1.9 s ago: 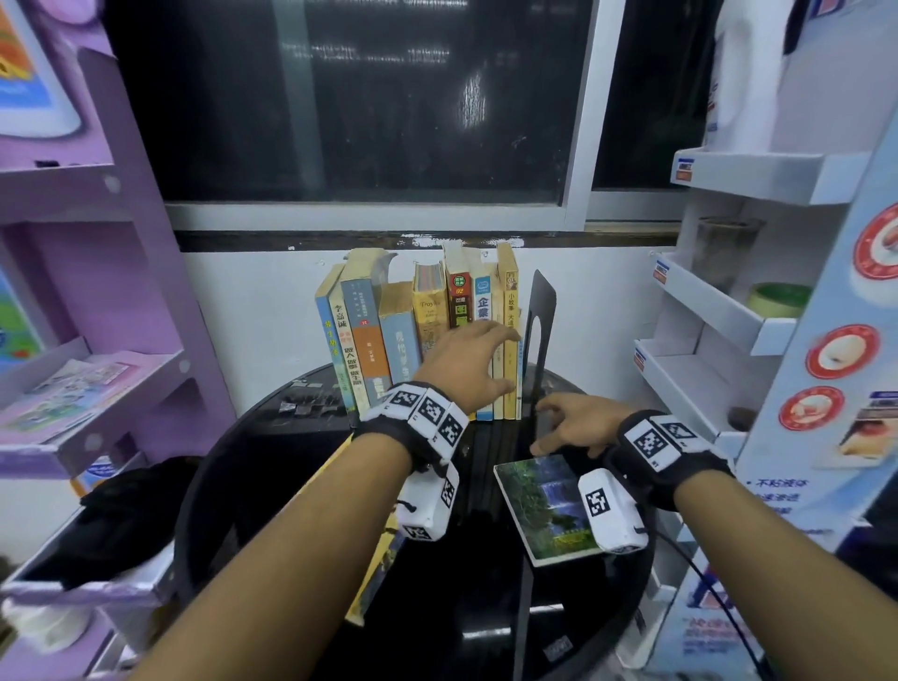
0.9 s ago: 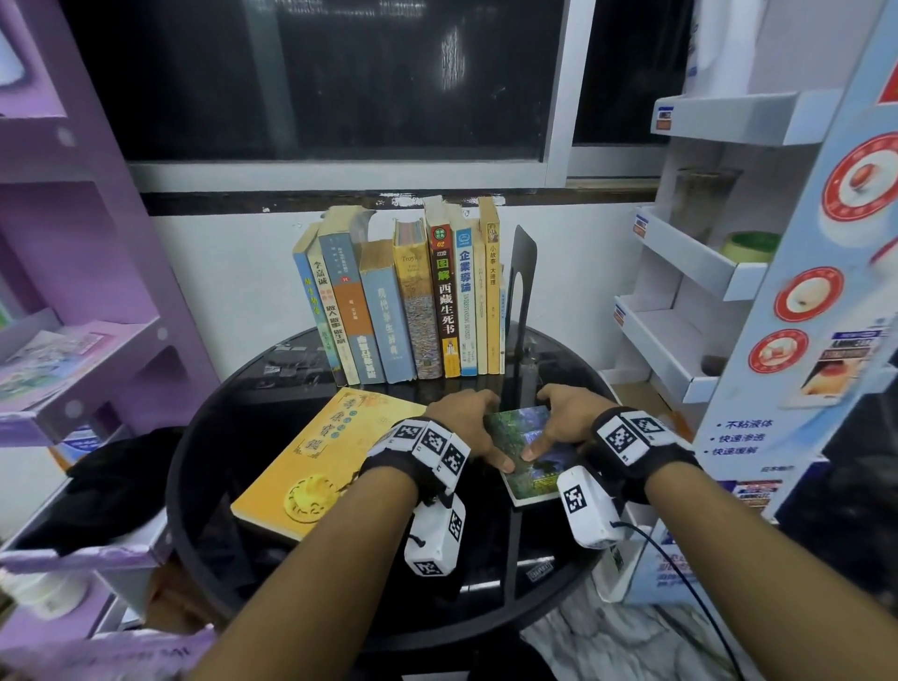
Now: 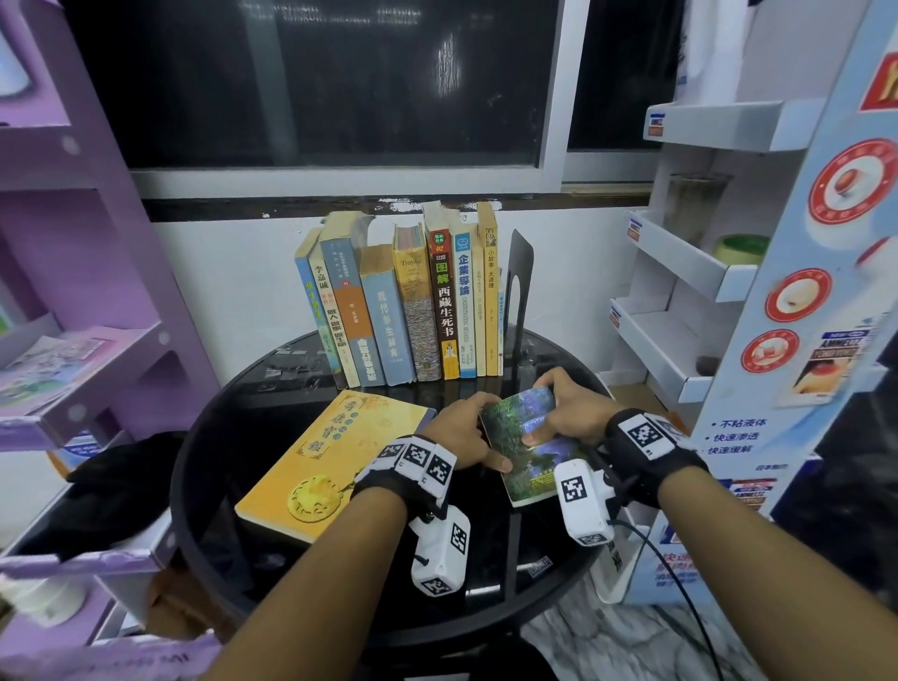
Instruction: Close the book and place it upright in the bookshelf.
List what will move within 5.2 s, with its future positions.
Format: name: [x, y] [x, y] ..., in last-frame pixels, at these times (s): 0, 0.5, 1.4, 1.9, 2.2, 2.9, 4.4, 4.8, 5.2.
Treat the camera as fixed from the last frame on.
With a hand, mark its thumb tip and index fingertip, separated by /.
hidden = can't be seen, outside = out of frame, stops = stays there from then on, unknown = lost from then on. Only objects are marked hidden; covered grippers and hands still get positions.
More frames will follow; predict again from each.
small green book with waterfall cover: [530, 447] [506, 395] [505, 376] [536, 342] [533, 328] [522, 312] [502, 326] stops
left hand: [511, 465]/[498, 399] [485, 392]/[480, 368] [477, 354]/[483, 331] [502, 294]/[515, 273] [512, 293]/[522, 276] [492, 296]/[500, 294] [493, 292]/[498, 286] [494, 296]/[497, 290] [488, 291]/[498, 293]
right hand: [523, 441]/[535, 392] [518, 370]/[537, 349] [519, 357]/[510, 320] [544, 326]/[539, 291] [546, 313]/[542, 283] [523, 302]/[522, 272] [501, 341]/[496, 285] stops

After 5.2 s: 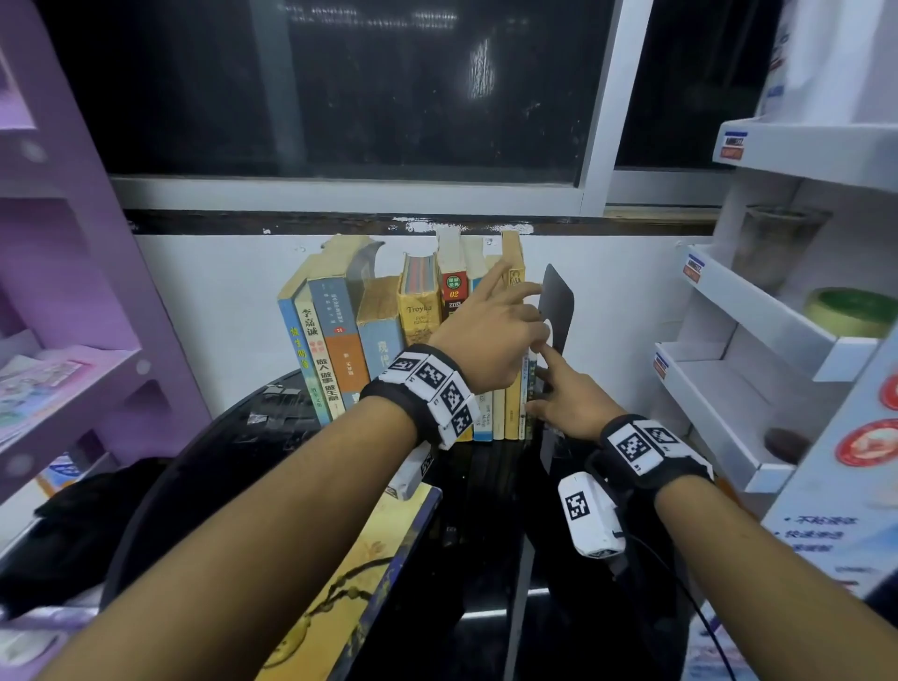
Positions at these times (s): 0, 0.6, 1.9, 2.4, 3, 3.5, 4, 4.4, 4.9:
yellow book with dark blue spine: [358, 579] [358, 579] [357, 554] [370, 569] [377, 569] [387, 502] [371, 451] [358, 469] [349, 478]
left hand: [514, 348]/[526, 350] [452, 402]/[471, 387] [331, 576]/[315, 473] [309, 587]/[308, 535] [325, 579]/[322, 521] [348, 496]/[340, 431] [313, 386]/[301, 364] [305, 401]/[299, 380] [296, 372]/[285, 358]
right hand: [526, 405]/[529, 338] [526, 425]/[531, 392] [381, 543]/[423, 497] [382, 577]/[415, 520] [401, 552]/[426, 486] [418, 461]/[424, 410] [383, 430]/[401, 360] [353, 465]/[339, 371] [324, 496]/[307, 380]

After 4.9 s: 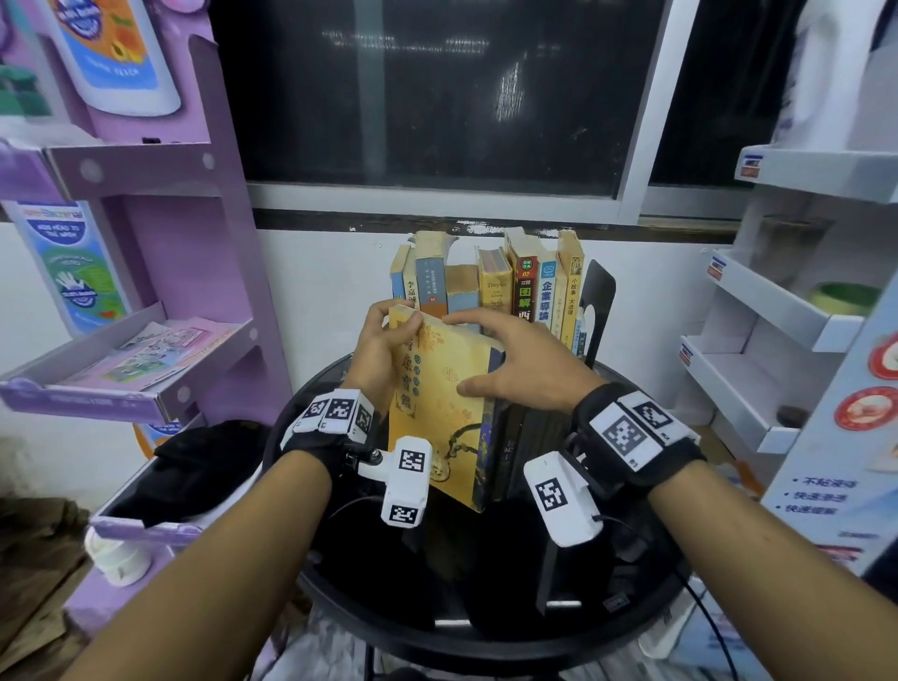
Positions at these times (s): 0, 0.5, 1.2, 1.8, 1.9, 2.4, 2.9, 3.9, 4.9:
yellow book with dark blue spine: [443, 406] [451, 411] [616, 407] [676, 367] [670, 358] [642, 329] [629, 304] [614, 290] [658, 227]
left hand: [421, 317]/[412, 307] [433, 315]/[426, 308] [539, 325]/[547, 302] [598, 344]/[609, 331] [600, 344]/[610, 333] [566, 346]/[578, 337] [565, 348]/[576, 338] [565, 349]/[577, 338] [558, 346]/[577, 334]
right hand: [453, 390]/[441, 315] [468, 396]/[448, 311] [639, 363]/[621, 295] [699, 334]/[687, 270] [693, 327]/[680, 264] [662, 300]/[650, 244] [638, 276]/[635, 222] [632, 260]/[634, 216] [677, 205]/[708, 152]

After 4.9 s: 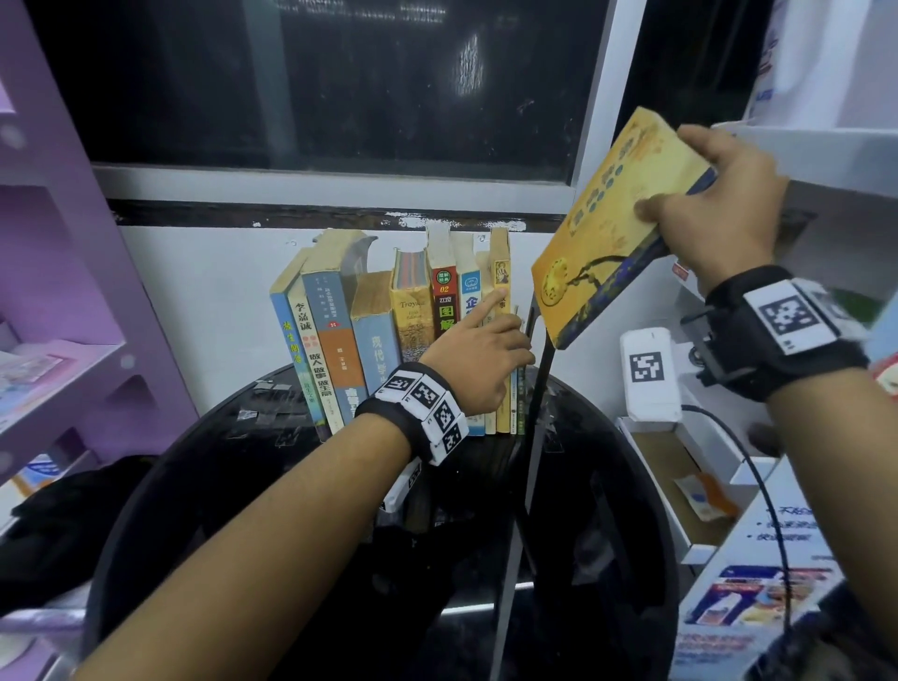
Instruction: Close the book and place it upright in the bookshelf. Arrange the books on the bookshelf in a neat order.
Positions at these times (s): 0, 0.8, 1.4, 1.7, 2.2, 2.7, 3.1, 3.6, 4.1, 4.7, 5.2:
yellow book with dark blue spine: [617, 227] [551, 319] [543, 336] [536, 338] [538, 342] [542, 334] [541, 334] [544, 334] [544, 335] [548, 343] [540, 351]
row of upright books: [404, 334] [404, 334] [404, 334] [404, 334] [404, 334] [404, 334] [404, 334] [404, 334] [418, 341] [434, 342] [430, 341]
left hand: [500, 377]/[523, 359] [502, 372]/[518, 364] [505, 360]/[521, 349] [509, 364]/[522, 348] [493, 342]/[507, 326] [481, 320]/[464, 243] [479, 321]/[466, 249] [388, 282]/[366, 216] [328, 316]/[290, 272] [362, 321]/[340, 290] [357, 323]/[334, 303]
right hand: [641, 200]/[680, 129] [563, 298]/[570, 248] [547, 294]/[545, 268] [534, 291]/[531, 261] [524, 299]/[530, 264] [530, 337]/[542, 268] [529, 341]/[530, 273] [522, 347]/[547, 279] [506, 333]/[542, 283] [516, 333]/[543, 292] [504, 330]/[530, 295]

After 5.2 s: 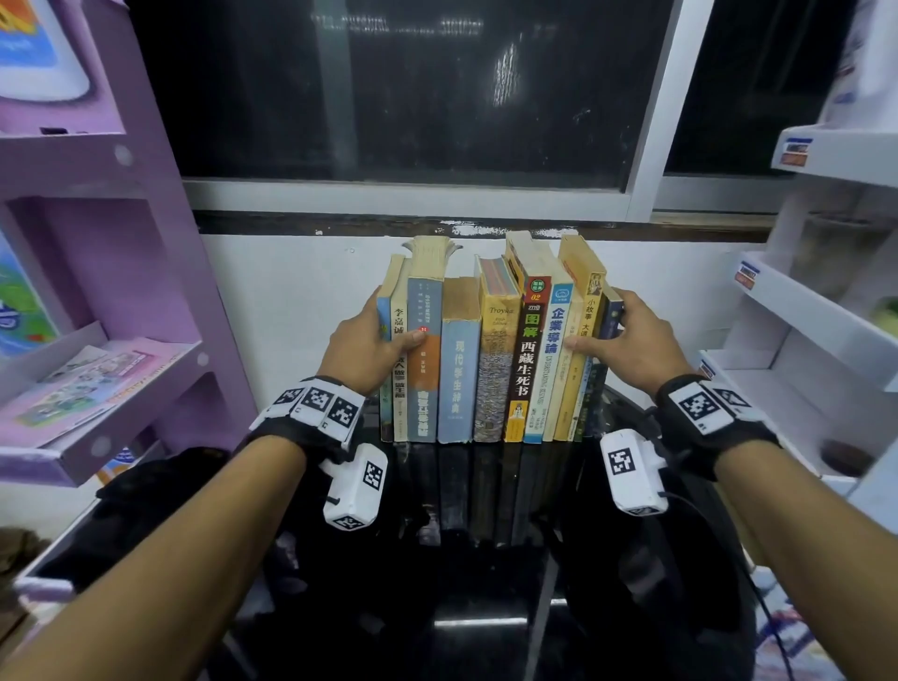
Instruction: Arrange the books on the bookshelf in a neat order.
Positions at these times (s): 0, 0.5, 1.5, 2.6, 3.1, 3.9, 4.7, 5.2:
small green book with waterfall cover: [586, 395] [586, 395] [595, 367] stops
yellow book with dark blue spine: [602, 358] [600, 355] [614, 333] stops
left hand: [424, 327]/[400, 307] [420, 328]/[395, 309] [385, 279]/[377, 228] [404, 289]/[412, 253] [401, 284]/[411, 253] [444, 289]/[448, 244] [445, 324]/[452, 259] [478, 301]/[487, 244]
right hand: [567, 336]/[592, 302] [563, 335]/[589, 300] [448, 393]/[424, 332] [403, 427]/[364, 381] [403, 419]/[364, 379] [455, 427]/[417, 382] [459, 424]/[420, 377] [479, 427]/[444, 383]

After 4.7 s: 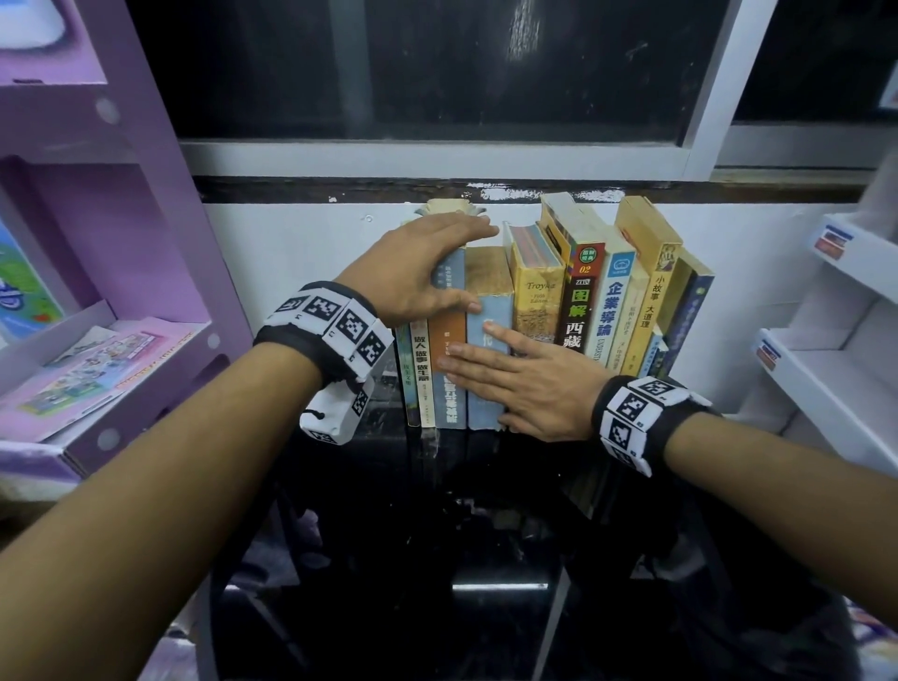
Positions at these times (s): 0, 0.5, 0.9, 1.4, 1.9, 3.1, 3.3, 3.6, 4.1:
left hand: [482, 305]/[490, 227] [525, 279]/[535, 208] [599, 294]/[609, 220] [580, 292]/[603, 225] [586, 297]/[610, 225] [658, 292]/[694, 223] [658, 291]/[693, 223] [654, 295]/[689, 228] [658, 291]/[681, 234]
right hand: [495, 417]/[452, 364] [520, 423]/[480, 372] [562, 429]/[519, 376] [560, 423]/[519, 371] [563, 427]/[522, 373] [606, 429]/[564, 380] [608, 430]/[566, 382] [608, 432]/[566, 382] [597, 408]/[571, 366]

